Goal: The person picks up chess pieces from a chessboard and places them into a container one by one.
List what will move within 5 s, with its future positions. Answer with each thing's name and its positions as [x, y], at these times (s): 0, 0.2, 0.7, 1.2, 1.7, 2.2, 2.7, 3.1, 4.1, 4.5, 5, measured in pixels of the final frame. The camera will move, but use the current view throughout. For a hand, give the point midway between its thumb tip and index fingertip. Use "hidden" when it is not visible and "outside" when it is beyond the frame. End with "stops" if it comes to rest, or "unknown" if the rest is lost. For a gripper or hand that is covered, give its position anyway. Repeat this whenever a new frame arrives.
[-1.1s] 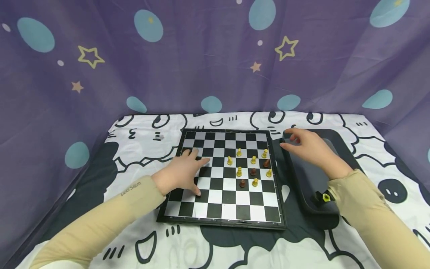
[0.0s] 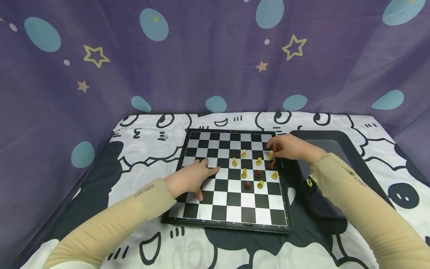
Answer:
yellow chess pawn: [271, 155] [271, 155] [270, 155] [283, 143] [303, 141] [304, 144] [298, 147] stops
right hand: [265, 152] [266, 154] [267, 154] [280, 141] [300, 139] [301, 143] [294, 146] [294, 147] [299, 143] [292, 140] [275, 148]

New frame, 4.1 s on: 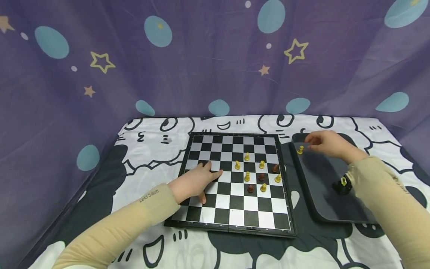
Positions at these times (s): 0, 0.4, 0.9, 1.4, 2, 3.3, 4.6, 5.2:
dark brown chess pawn: [275, 168] [275, 168] [275, 168] [275, 168] [275, 168] [276, 159] [312, 140] [312, 144]
right hand: [302, 145] [295, 143] [277, 151] [269, 164] [268, 167] [270, 161] [307, 140] [306, 145]

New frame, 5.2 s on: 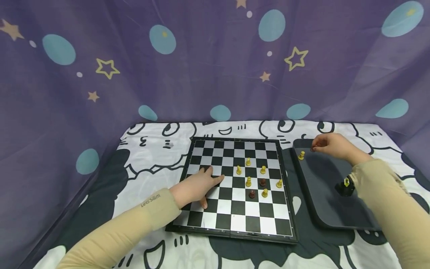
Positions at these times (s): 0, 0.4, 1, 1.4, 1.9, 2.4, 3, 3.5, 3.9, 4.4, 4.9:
dark brown chess pawn: [313, 149] [311, 154] [310, 157] stops
right hand: [307, 149] [305, 154] [305, 158] [304, 157] [307, 156] [306, 153] [294, 155] [279, 170] [274, 178] [272, 185] [273, 184]

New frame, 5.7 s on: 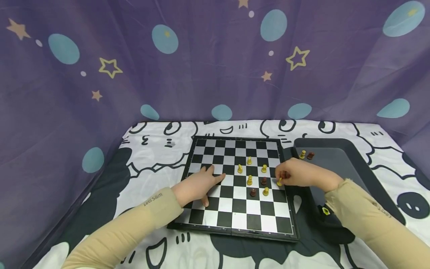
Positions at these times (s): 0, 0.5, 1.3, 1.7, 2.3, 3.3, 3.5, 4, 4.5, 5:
yellow chess pawn: [280, 182] [280, 172] [305, 152] [320, 148] [321, 152] [317, 156] stops
right hand: [275, 182] [276, 173] [299, 154] [314, 149] [315, 152] [313, 156] [313, 156] [314, 154] [315, 151] [307, 146]

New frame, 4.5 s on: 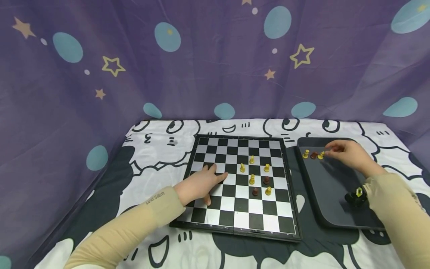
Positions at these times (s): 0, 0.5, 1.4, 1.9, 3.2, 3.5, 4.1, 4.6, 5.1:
yellow chess pawn: [267, 167] [267, 167] [267, 167] [267, 167] [267, 167] [267, 161] [276, 155] [289, 154] [311, 149]
right hand: [319, 150] [311, 145] [271, 154] [262, 164] [260, 169] [260, 164] [268, 158] [280, 157] [301, 151]

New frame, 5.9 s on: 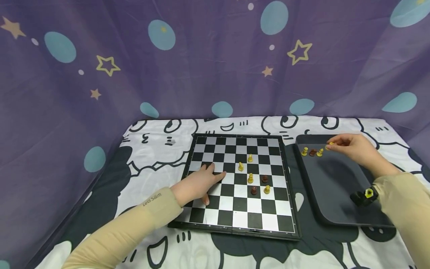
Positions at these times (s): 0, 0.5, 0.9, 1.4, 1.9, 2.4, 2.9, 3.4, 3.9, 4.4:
yellow chess pawn: [331, 144] [331, 147] [328, 151] [327, 153] [328, 154] [329, 154] [329, 154] [329, 154] hidden hidden
right hand: [322, 145] [321, 148] [321, 149] [321, 151] [322, 152] [326, 151] [326, 148] [318, 147] [304, 152] [290, 157]

